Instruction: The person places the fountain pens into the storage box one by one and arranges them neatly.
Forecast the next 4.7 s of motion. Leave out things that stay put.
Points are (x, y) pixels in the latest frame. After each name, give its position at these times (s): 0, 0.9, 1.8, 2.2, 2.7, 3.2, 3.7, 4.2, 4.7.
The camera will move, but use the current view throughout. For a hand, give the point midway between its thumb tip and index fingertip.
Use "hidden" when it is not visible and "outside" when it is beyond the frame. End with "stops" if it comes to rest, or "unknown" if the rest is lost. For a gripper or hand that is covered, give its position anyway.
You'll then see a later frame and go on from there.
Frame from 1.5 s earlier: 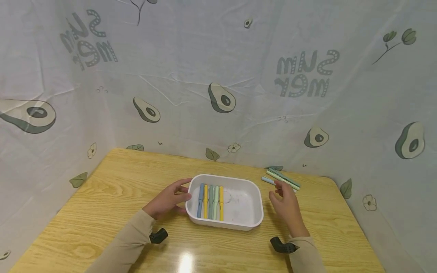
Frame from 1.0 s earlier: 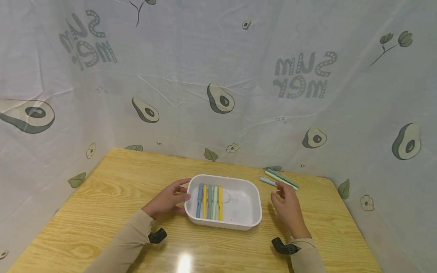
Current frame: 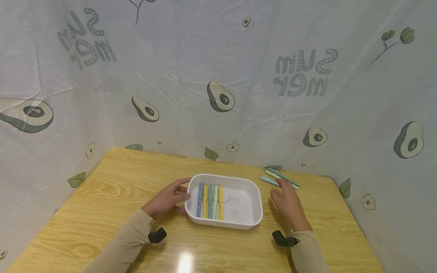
light blue fountain pen: (275, 183) (274, 184) (271, 195) (268, 191) (270, 183) (273, 188) (275, 183) (263, 186) (254, 190)
right hand: (278, 184) (277, 186) (275, 196) (273, 187) (276, 178) (277, 184) (280, 177) (271, 175) (263, 176)

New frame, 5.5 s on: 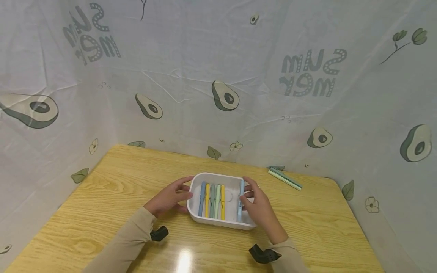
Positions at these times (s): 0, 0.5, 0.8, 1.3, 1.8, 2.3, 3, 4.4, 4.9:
light blue fountain pen: (241, 200) (234, 204) (232, 207) (235, 207) (229, 207) stops
right hand: (245, 187) (237, 191) (236, 196) (239, 198) (235, 199) (246, 186) (273, 182) (274, 184) (285, 182)

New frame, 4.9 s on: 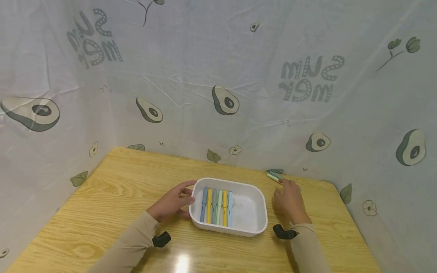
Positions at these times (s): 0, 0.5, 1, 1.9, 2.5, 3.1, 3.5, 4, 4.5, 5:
pale mint green fountain pen: (281, 182) (281, 184) (278, 193) (275, 194) (271, 192) (273, 195) (275, 196) (276, 191) (274, 194) (279, 189)
right hand: (284, 185) (284, 188) (280, 194) (279, 195) (275, 192) (276, 195) (273, 191) (275, 188) (279, 182) (285, 177)

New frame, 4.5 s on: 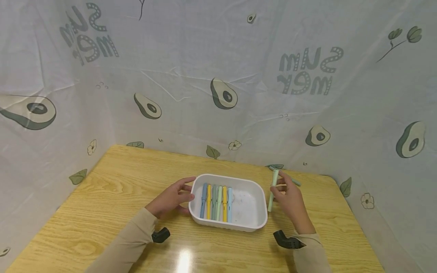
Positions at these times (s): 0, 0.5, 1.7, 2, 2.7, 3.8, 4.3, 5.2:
pale mint green fountain pen: (273, 190) (278, 185) (270, 186) (259, 191) (245, 199) (237, 204) stops
right hand: (279, 178) (285, 173) (277, 174) (266, 177) (247, 185) (241, 194) (241, 194) (273, 182)

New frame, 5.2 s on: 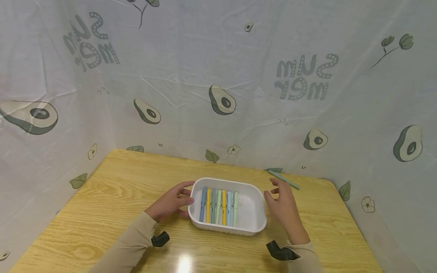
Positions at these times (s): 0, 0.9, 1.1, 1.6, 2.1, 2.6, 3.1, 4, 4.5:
right hand: (271, 185) (282, 184) (283, 185) (282, 186) (280, 186) (281, 186) (284, 184) (293, 185) (291, 195)

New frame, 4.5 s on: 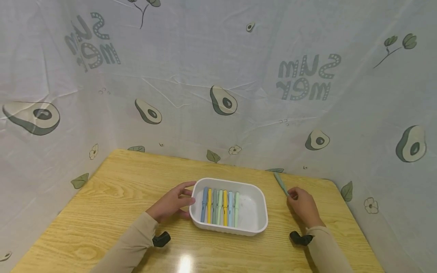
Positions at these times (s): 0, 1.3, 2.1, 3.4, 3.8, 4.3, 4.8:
dark sage green fountain pen: (283, 187) (283, 195) (275, 192) (275, 192) (273, 190) (273, 191) (269, 192)
right hand: (292, 195) (287, 195) (279, 190) (278, 186) (280, 179) (280, 178) (275, 178)

